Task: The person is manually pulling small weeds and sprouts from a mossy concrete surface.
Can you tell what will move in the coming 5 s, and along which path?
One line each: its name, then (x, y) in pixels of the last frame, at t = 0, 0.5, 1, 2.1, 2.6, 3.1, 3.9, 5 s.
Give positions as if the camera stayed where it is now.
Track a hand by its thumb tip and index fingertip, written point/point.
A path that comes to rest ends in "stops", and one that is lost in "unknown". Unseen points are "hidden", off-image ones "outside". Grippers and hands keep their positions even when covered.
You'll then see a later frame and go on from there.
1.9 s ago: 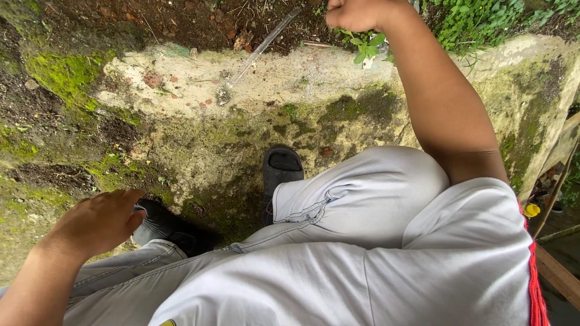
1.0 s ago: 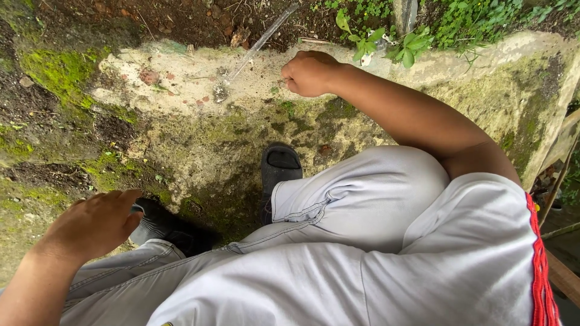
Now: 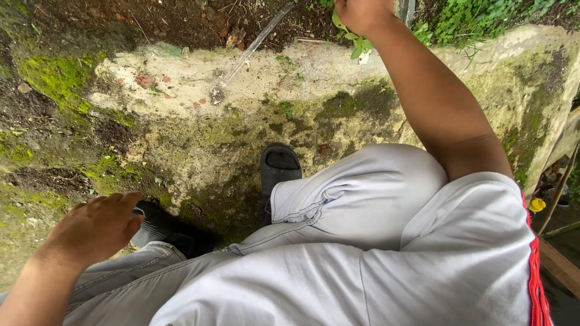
right hand: (334, 10)/(339, 19) (322, 8)/outside (337, 6)/(334, 15) (337, 11)/(333, 6) (324, 17)/(325, 28) (326, 32)/(341, 34) (330, 24)/(336, 36) (329, 33)/(340, 19)

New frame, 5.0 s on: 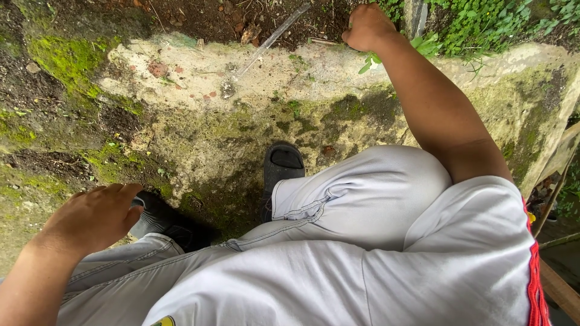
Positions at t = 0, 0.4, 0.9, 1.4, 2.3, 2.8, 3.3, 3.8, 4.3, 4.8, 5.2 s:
right hand: (341, 35)/(353, 22) (347, 23)/(351, 29) (316, 35)/(318, 37) (296, 84)/(292, 61) (329, 14)/(328, 9) outside/(334, 22) (328, 8)/(331, 16) (313, 46)/(309, 52) (317, 26)/(315, 22) (323, 21)/(317, 27) (335, 16)/(335, 24)

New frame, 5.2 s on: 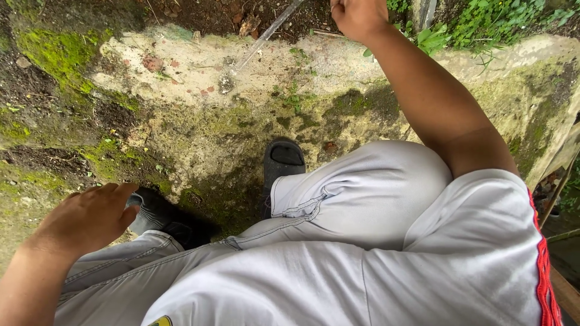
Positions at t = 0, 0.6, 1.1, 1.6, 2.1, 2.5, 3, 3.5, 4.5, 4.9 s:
left hand: (137, 207)/(134, 187) (137, 208)/(134, 186) (138, 207)/(136, 189) (135, 207)/(134, 185) (134, 204)/(133, 191) (135, 203)/(134, 187) (135, 203)/(135, 186) (132, 194)/(133, 175) (115, 215)/(136, 183) (120, 215)/(135, 178)
right hand: (339, 6)/(338, 15) outside/(330, 10) (320, 27)/(314, 26) (333, 6)/(320, 17) (322, 26)/(318, 32) (321, 16)/(316, 21) (313, 17)/(317, 17) (312, 40)/(306, 41) (328, 10)/(332, 13) (369, 14)/(381, 36)

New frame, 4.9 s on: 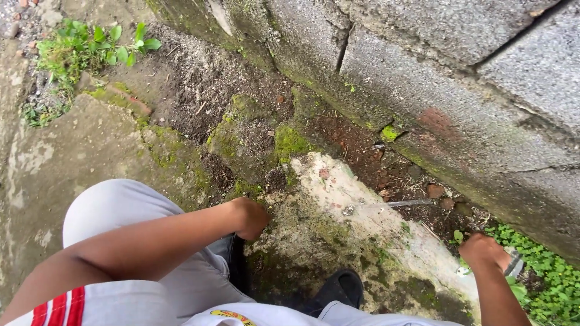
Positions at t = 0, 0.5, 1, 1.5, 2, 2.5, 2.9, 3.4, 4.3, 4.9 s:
broad-leaved weed with roots: (458, 238) (458, 238) (458, 238) (467, 256) (457, 265) (460, 269) (459, 273) hidden hidden hidden
left hand: (251, 230)/(270, 217) (258, 233)/(258, 227) (259, 233)/(261, 224) (253, 232)/(255, 224) stops
right hand: (469, 241)/(472, 260) (475, 253)/(474, 257) (461, 237)/(463, 249) (462, 237)/(474, 253) (460, 249)/(469, 250) (461, 249)/(469, 243) (452, 239)/(465, 247) (457, 252)/(463, 241) (457, 249)/(464, 241) (459, 243)/(457, 252)

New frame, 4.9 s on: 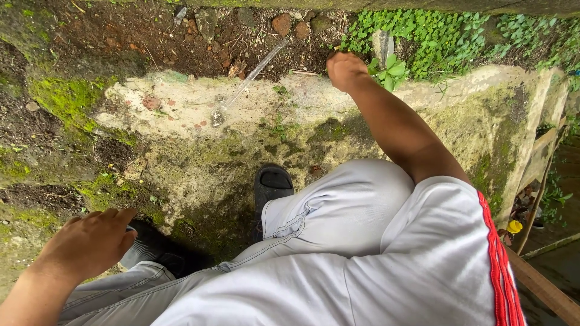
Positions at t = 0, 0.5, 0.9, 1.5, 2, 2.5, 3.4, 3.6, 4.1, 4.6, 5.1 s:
left hand: (134, 232)/(131, 220) (135, 233)/(133, 216) (137, 236)/(132, 223) (137, 238)/(134, 220) (138, 236)/(133, 222) (140, 235)/(135, 221) (138, 233)/(136, 219) (137, 232)/(136, 217) (138, 231)/(139, 211) stops
right hand: (335, 67)/(336, 79) (337, 66)/(341, 81) (355, 71)/(348, 67) (365, 67)/(357, 63) (355, 83)/(354, 87) (298, 82)/(296, 91) (328, 71)/(333, 73) (327, 71)/(334, 71) (328, 70)/(335, 66) (342, 76)/(338, 73) (331, 65)/(332, 63)

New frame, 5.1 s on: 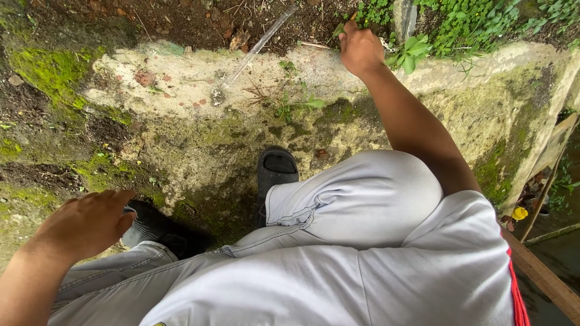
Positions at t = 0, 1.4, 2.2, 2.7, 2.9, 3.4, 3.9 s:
pale green leaf: (338, 30) (338, 30) (338, 30) (338, 30) (336, 30) (311, 62) (289, 90)
right hand: (344, 36)/(346, 33) (344, 47)/(338, 55) (344, 46)/(339, 51) (316, 58)/(313, 63) (354, 35)/(341, 26) (354, 36)/(344, 40) (339, 38)/(329, 42)

